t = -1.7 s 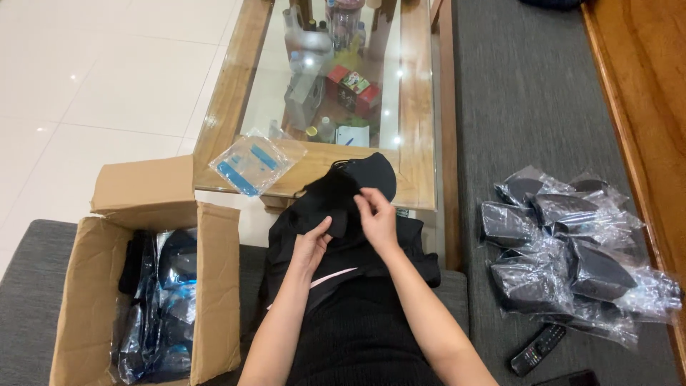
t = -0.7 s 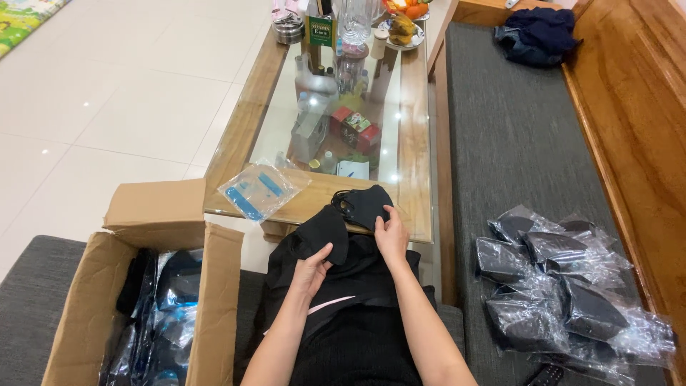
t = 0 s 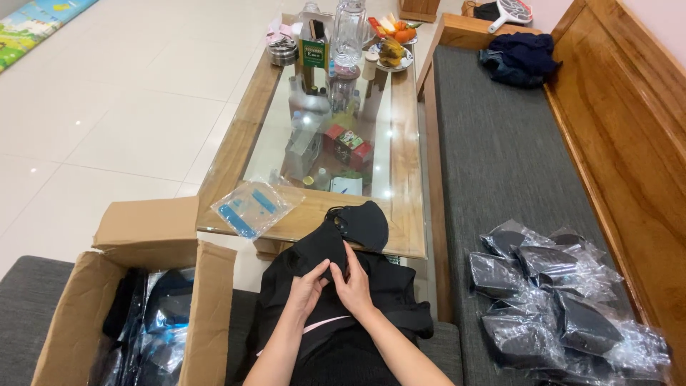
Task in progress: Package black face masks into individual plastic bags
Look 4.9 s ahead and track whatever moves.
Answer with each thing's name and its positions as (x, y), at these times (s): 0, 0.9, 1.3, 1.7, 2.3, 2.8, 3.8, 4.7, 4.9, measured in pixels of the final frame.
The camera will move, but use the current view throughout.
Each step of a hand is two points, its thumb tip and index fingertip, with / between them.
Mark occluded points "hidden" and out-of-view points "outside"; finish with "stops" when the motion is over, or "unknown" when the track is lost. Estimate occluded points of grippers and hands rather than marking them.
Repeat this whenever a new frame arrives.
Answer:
black face mask: hidden hidden hidden hidden (328, 237) (363, 218) (365, 222) stops
right hand: (332, 264)/(344, 240) (333, 263)/(344, 238) (333, 244)/(341, 220) (327, 239)/(326, 225) (334, 257)/(335, 252) (374, 233)/(376, 230) (375, 235)/(381, 222) (331, 238)/(331, 223) (331, 237)/(331, 229)

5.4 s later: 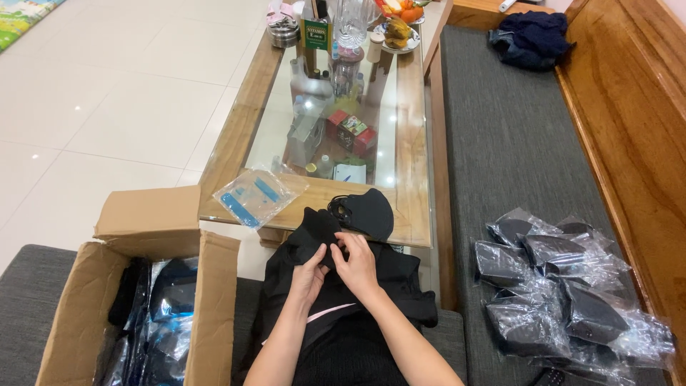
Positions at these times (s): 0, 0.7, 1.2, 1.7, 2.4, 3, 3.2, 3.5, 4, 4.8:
black face mask: (327, 225) (357, 205) (369, 212) (368, 211) (373, 213) (373, 213) (373, 213) (373, 213) (373, 213) hidden
black face mask: hidden hidden hidden hidden hidden hidden hidden hidden (332, 227) (368, 211)
left hand: (327, 248)/(320, 237) (322, 252)/(314, 242) (327, 253)/(318, 241) (328, 250)/(318, 236) (331, 250)/(322, 235) (341, 257)/(328, 239) (343, 257)/(329, 239) (335, 250)/(323, 236) (332, 250)/(322, 236) (328, 253)/(317, 239)
right hand: (333, 244)/(335, 236) (369, 224)/(372, 220) (381, 227)/(390, 213) (379, 226)/(382, 214) (338, 242)/(347, 220) (339, 232)/(339, 213) (337, 230)/(336, 224) (336, 241)/(336, 232) (344, 236)/(343, 231) (379, 222)/(387, 212)

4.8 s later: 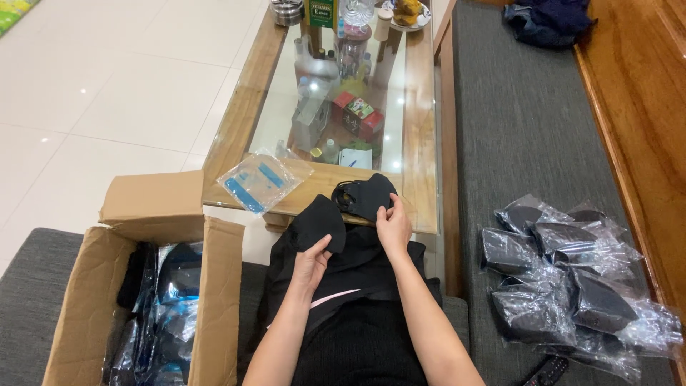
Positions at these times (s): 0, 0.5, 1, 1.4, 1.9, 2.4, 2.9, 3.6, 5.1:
black face mask: hidden hidden hidden hidden hidden hidden (334, 212) (372, 197) (377, 199)
right hand: (381, 208)/(390, 197) (383, 207)/(388, 194) (338, 229)/(345, 207) (343, 222)/(351, 201) (341, 219)/(340, 199) (337, 225)/(339, 220) (341, 228)/(341, 223) (384, 207)/(388, 204) (343, 231)/(349, 210)

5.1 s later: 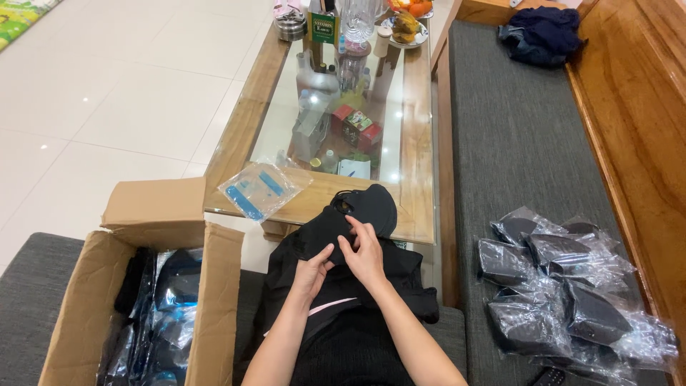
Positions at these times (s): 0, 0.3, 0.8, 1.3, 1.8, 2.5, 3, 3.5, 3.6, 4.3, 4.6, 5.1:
black face mask: hidden hidden hidden (328, 220) (329, 224) (369, 207) (370, 208) (375, 209) stops
right hand: (341, 239)/(346, 218) (338, 229)/(340, 207) (337, 226)/(337, 216) (336, 240)/(336, 234) (351, 227)/(350, 222) (379, 219)/(388, 211) (378, 219)/(386, 209) (344, 231)/(355, 212) (336, 239)/(344, 217) (341, 234)/(343, 212) (340, 232)/(340, 210) (336, 229)/(333, 211)

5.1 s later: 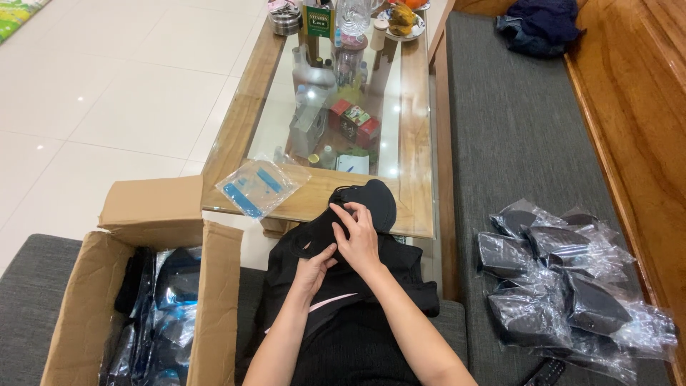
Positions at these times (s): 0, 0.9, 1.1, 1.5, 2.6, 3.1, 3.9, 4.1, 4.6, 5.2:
black face mask: hidden hidden hidden (329, 216) (372, 203) stops
right hand: (334, 224)/(331, 206) (330, 219)/(331, 216) (330, 221)/(333, 215) (339, 233)/(340, 228) (381, 218)/(386, 205) (380, 218)/(384, 206) (340, 237)/(343, 213) (339, 236)/(345, 213) (334, 223)/(333, 205) (334, 232)/(335, 223)

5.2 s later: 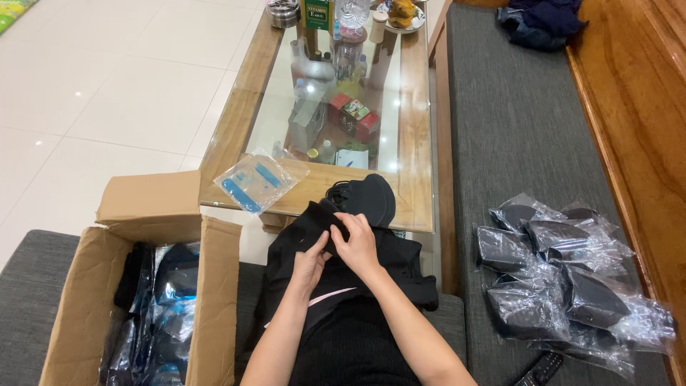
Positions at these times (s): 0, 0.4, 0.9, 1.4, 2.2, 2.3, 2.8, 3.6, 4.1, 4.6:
black face mask: hidden (329, 213) (349, 196) (369, 197) stops
left hand: (328, 232)/(323, 223) (331, 238)/(323, 227) (326, 239)/(318, 230) (326, 240)/(318, 230) (330, 238)/(320, 224) (330, 237)/(321, 224) (334, 238)/(325, 224) (339, 239)/(335, 230) (340, 241)/(337, 233) (331, 234)/(327, 227)
right hand: (333, 226)/(334, 217) (337, 228)/(337, 223) (364, 210)/(367, 205) (379, 212)/(387, 205) (378, 212)/(385, 201) (378, 211)/(387, 198) (340, 232)/(345, 210) (337, 220)/(336, 200) (339, 216)/(340, 212) (336, 230)/(338, 219)

